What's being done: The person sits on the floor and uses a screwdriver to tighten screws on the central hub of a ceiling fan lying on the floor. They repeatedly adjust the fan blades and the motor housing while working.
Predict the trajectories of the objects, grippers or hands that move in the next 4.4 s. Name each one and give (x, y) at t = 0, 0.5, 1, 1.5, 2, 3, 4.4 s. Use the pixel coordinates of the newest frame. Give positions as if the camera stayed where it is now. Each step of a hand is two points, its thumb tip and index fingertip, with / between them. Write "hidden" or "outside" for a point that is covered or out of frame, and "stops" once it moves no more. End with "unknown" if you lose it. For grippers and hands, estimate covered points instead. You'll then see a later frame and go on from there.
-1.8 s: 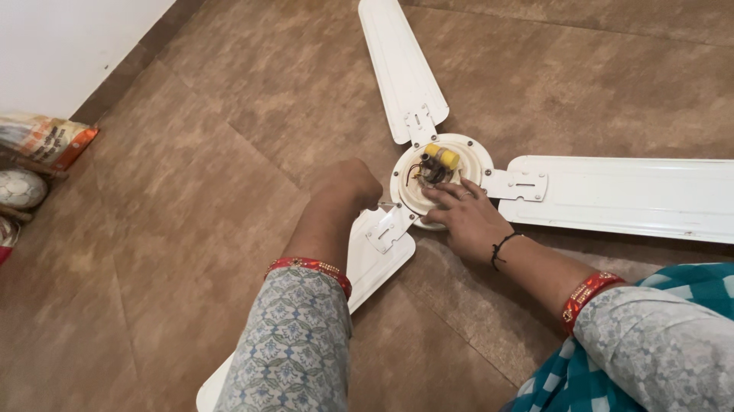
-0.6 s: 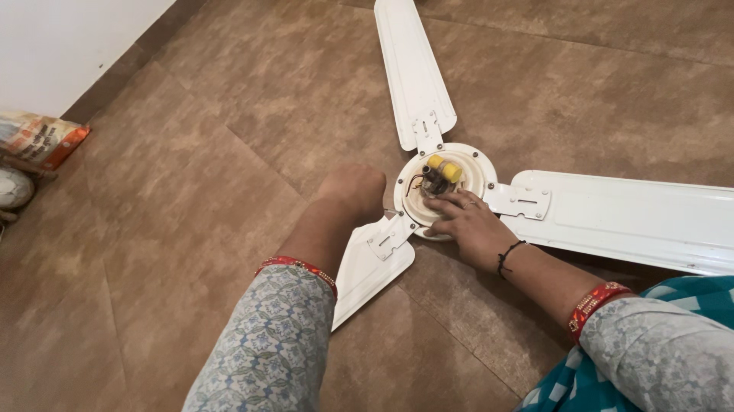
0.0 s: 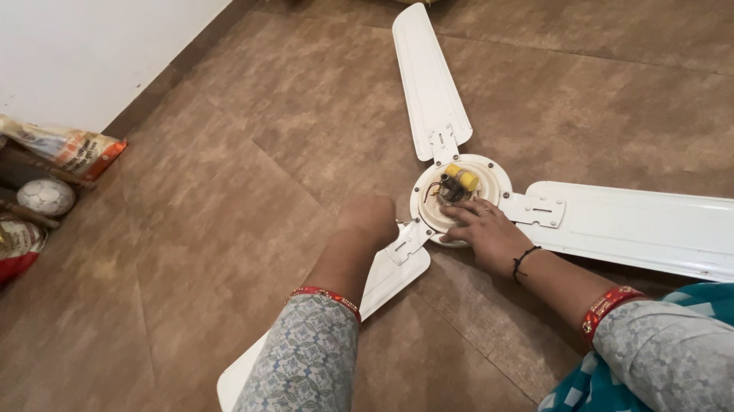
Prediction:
green-handled screwdriver: (398, 222) (387, 233) (376, 243) (366, 252) (349, 251) (498, 180) (324, 240)
left hand: (387, 224)/(383, 222) (399, 221)/(395, 215) (391, 213)/(390, 214) (353, 265)/(361, 254) (347, 271)/(342, 263) (497, 219)/(473, 204) (323, 256)/(316, 254)
right hand: (474, 247)/(441, 237) (475, 247)/(443, 240) (477, 246)/(444, 242) (486, 246)/(446, 240) (471, 240)/(450, 226) (500, 181)/(488, 184) (360, 240)/(359, 220)

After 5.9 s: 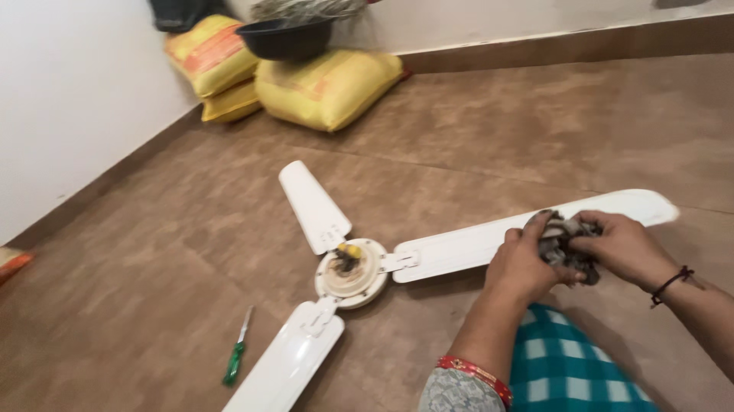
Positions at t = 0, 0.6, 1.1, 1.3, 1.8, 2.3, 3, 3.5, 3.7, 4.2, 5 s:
white three-blade ceiling fan: (351, 271) (351, 271) (351, 271) (351, 269) (358, 272) (347, 282) (327, 298) (327, 297) (326, 299) (317, 297) (317, 297)
crumpled grey rag: (567, 246) (245, 325) (211, 358) stops
left hand: (567, 275)/(544, 218) (253, 329)/(253, 315) (254, 318)/(246, 301) (308, 298)/(303, 296) (327, 285)/(324, 295) (314, 286)/(311, 296) (297, 307)/(295, 318) (296, 310)/(295, 314) (297, 320)/(297, 319) (281, 377)/(259, 357) (314, 381)/(274, 342)
right hand: (572, 245)/(568, 230) (391, 263)/(396, 240) (380, 255)/(391, 233) (381, 255)/(393, 240) (382, 248)/(389, 249) (371, 258)/(376, 261) (352, 275)/(355, 273) (353, 273)/(355, 270) (354, 275)/(356, 271) (370, 321)/(362, 276) (368, 312)/(359, 272)

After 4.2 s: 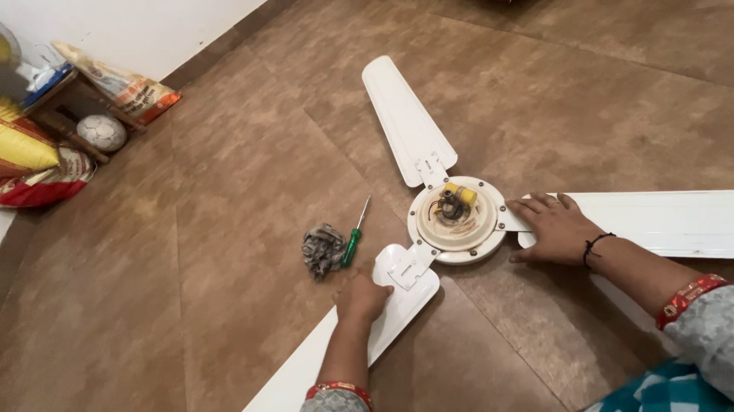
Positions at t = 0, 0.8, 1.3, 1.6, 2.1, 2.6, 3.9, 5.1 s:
left hand: (393, 290)/(370, 260) (433, 308)/(390, 252) (447, 243)/(407, 211) (442, 192)/(393, 156) (436, 176)/(386, 154) (430, 163)/(382, 141) (433, 150)/(385, 136) (427, 151)/(379, 130)
right hand: (512, 260)/(511, 201) (511, 249)/(508, 195) (478, 231)/(476, 173) (473, 197)/(475, 126) (485, 196)/(485, 109) (494, 170)/(495, 73) (499, 156)/(501, 61) (500, 149)/(504, 43)

